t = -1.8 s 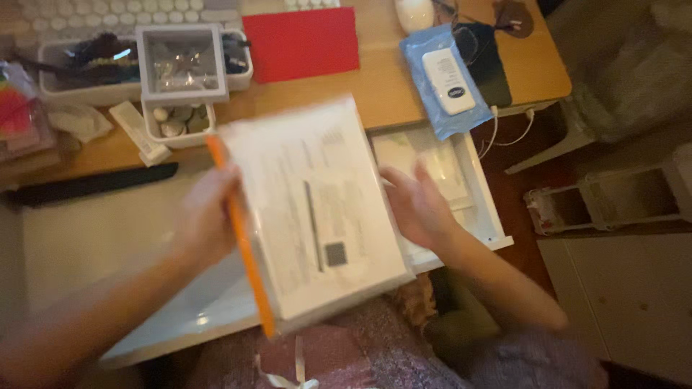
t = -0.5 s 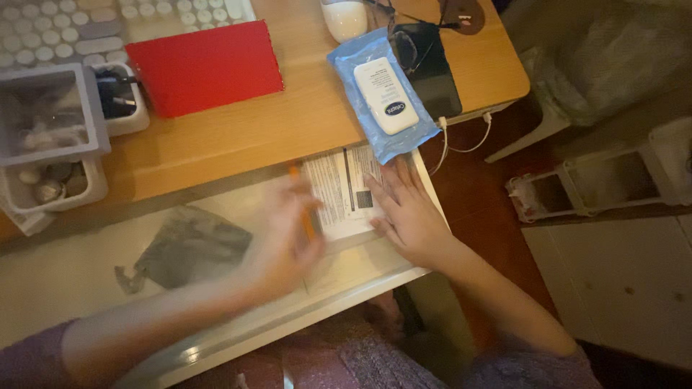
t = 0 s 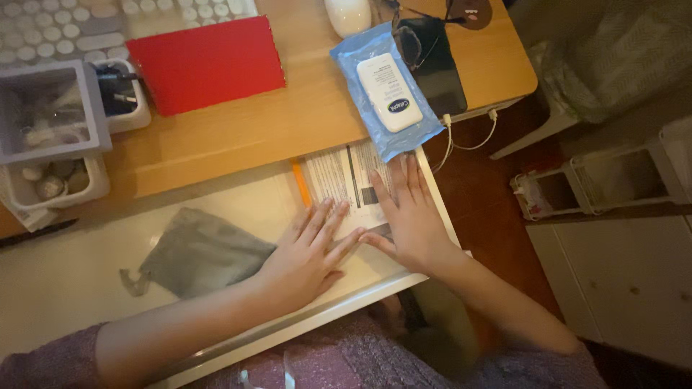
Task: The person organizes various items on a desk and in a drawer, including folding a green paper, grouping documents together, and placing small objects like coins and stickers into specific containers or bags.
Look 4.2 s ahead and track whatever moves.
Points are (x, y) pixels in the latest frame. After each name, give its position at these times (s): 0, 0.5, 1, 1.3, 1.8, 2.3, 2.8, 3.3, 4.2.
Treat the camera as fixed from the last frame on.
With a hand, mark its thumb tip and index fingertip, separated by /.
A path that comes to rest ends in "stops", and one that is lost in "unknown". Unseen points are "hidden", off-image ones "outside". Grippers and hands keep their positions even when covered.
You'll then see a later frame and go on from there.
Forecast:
clear document pouch with orange zipper: (351, 192) (349, 197) (329, 248) stops
blue pack of wet wipes: (387, 92) (387, 92) (383, 101) (381, 95) (263, 161) (204, 205) (161, 228) (250, 145) (194, 222)
gray drawstring pouch: (205, 253) (205, 253) (205, 253) (207, 255) (221, 279) (219, 280) (218, 279) (211, 279) (206, 282)
left hand: (342, 275)/(362, 228) (343, 303)/(367, 240) (330, 315)/(356, 254) (247, 321)/(256, 259) (161, 371)/(164, 298) (157, 356)/(163, 302) (171, 346)/(157, 300) (170, 345)/(165, 295) (177, 345)/(167, 288)
right hand: (360, 236)/(373, 171) (352, 230)/(371, 168) (387, 170)/(375, 122) (403, 137)/(391, 112) (315, 211)/(296, 186) (276, 221)/(254, 212) (248, 260)/(204, 220) (323, 144)/(292, 107) (233, 81)/(243, 0)

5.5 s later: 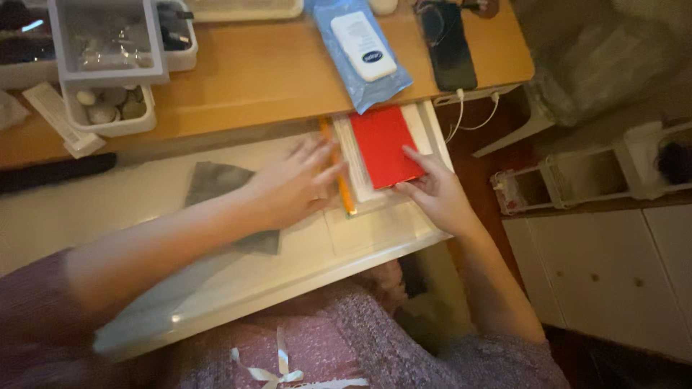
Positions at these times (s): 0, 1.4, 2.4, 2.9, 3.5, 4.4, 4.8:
clear document pouch with orange zipper: (373, 168) (353, 203) (295, 199) (276, 206) (277, 192) (286, 196) (303, 188)
red card: (386, 146) (371, 186) (379, 130) (281, 202) (256, 205) hidden hidden
left hand: (333, 204)/(343, 162) (335, 218)/(352, 187) (246, 225)/(228, 204) (226, 198)/(221, 187) (226, 199)/(208, 173) (210, 219)/(205, 202) (272, 235)/(300, 210)
right hand: (400, 186)/(406, 145) (397, 231)/(404, 192) (405, 218)/(408, 200) (405, 205)/(409, 181) (355, 236)/(336, 207) (336, 225)/(326, 213) (337, 226)/(333, 218)

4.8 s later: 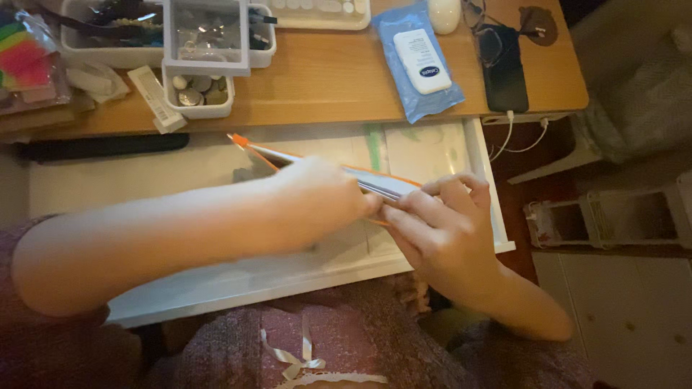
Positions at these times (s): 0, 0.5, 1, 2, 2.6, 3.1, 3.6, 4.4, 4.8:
clear document pouch with orange zipper: (362, 182) (366, 192) (363, 198) (419, 204) (372, 197) (357, 208) (431, 213) (428, 173) (416, 161)
gray drawstring pouch: (278, 204) (278, 204) (278, 204) (278, 204) (278, 204) (278, 204) (278, 204) (278, 204) (268, 228)
left hand: (323, 223)/(351, 205) (326, 219)/(347, 201) (323, 223)/(318, 213) (290, 160)/(292, 149) (277, 146)/(274, 138) (272, 142)/(274, 131) (340, 192)/(360, 192) (371, 256)/(406, 212) (274, 235)/(295, 193)
right hand: (387, 222)/(387, 212) (386, 232)/(392, 217) (412, 227)/(444, 191) (296, 172)/(303, 141) (465, 231)/(477, 224) (412, 262)/(417, 220) (441, 261)/(424, 232) (400, 213)/(411, 157) (389, 201)/(399, 144)

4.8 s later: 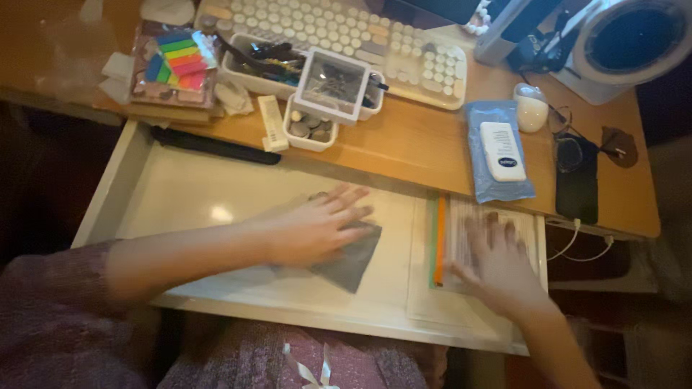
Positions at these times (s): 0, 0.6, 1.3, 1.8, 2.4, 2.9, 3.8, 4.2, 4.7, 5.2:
gray drawstring pouch: (346, 254) (341, 234) (354, 227) (399, 265) (416, 261) (409, 264) (405, 258) (377, 258) stops
clear square jewelry case: (332, 85) (339, 81) (343, 88) (337, 92) (337, 80) (339, 79) (343, 77) (340, 74) (317, 203) (332, 246)
left hand: (337, 262)/(367, 230) (305, 270)/(333, 229) (327, 210)/(326, 203) (381, 284)/(388, 268) (387, 273)/(385, 262) (377, 303)/(396, 276) (385, 300)/(416, 283) (274, 141)/(277, 123) (261, 146)/(269, 132) (305, 281)/(332, 214)
right hand: (446, 265)/(468, 216) (355, 130)/(352, 97) (359, 119)/(359, 105) (360, 123)/(357, 106) (358, 121)/(355, 105) (355, 120)/(354, 103) (358, 119)/(356, 102) (356, 115)/(356, 104) (342, 231)/(343, 226) (357, 280)/(353, 270)

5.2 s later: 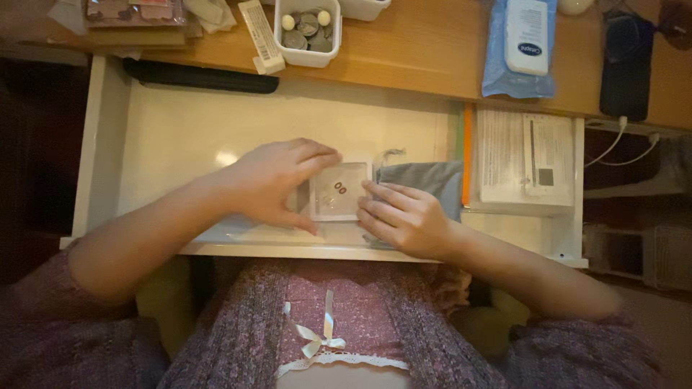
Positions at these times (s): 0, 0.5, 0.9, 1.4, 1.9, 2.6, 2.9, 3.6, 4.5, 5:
clear square jewelry case: (341, 191) (286, 174) (154, 114) (127, 75) (121, 72) (90, 83) (90, 83) (90, 83) (130, 91) (133, 99)
small white tub of coins: (307, 30) (307, 30) (307, 30) (307, 30) (307, 30) (291, 18) (283, 18) (162, 128) (308, 14) (288, 20)
left hand: (314, 231)/(338, 155) (260, 200)/(291, 135) (147, 156)/(153, 77) (144, 129)/(133, 74) (143, 128)/(131, 73) (261, 67)/(258, 14) (189, 76)/(177, 18) (149, 162)/(119, 82) (163, 136)/(153, 107) (168, 104)/(151, 59)
right hand: (371, 226)/(365, 216) (324, 213)/(304, 171) (211, 150)/(172, 112) (173, 124)/(155, 101) (188, 130)/(158, 88) (309, 58)/(307, 43) (302, 65)/(296, 50) (205, 161)/(193, 153) (329, 56)/(327, 44) (308, 57)/(307, 45)

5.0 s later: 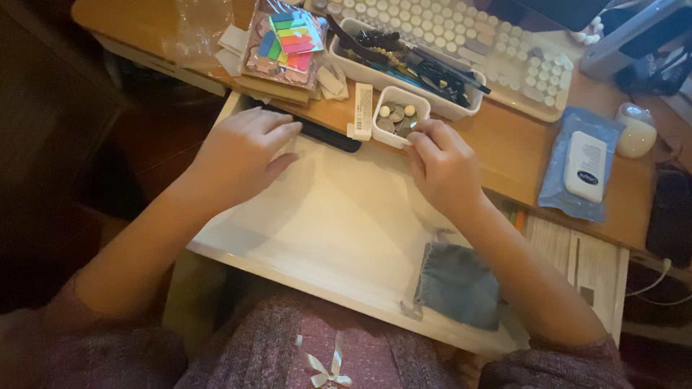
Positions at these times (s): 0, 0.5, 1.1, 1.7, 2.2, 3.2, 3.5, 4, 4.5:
clear square jewelry case: (260, 148) (261, 155) (259, 143) (258, 133) stops
small white tub of coins: (400, 118) (405, 104) stops
slim white box with barcode: (362, 111) (362, 111) (356, 117) (303, 143) (293, 141) (299, 151) (299, 151) (299, 151) hidden
stack of notepads and colorful sticky tabs: (287, 45) (287, 45) (287, 45) (287, 45) (287, 45) (287, 33) (290, 42) (286, 35) (303, 67)
left hand: (290, 160)/(293, 126) (303, 104)/(287, 46) (286, 118)/(274, 96) (267, 170)/(261, 151) (267, 172)/(259, 155) (297, 104)/(308, 28) (303, 101)/(311, 39) (273, 67)/(286, 30) (298, 123)/(308, 85)
right hand: (407, 147)/(410, 139) (372, 151)/(375, 125) (369, 160)/(359, 141) (311, 183)/(298, 161) (297, 187)/(284, 156) (312, 186)/(309, 169) (323, 204)/(320, 188) (337, 193)/(334, 179) (351, 111)/(356, 62)

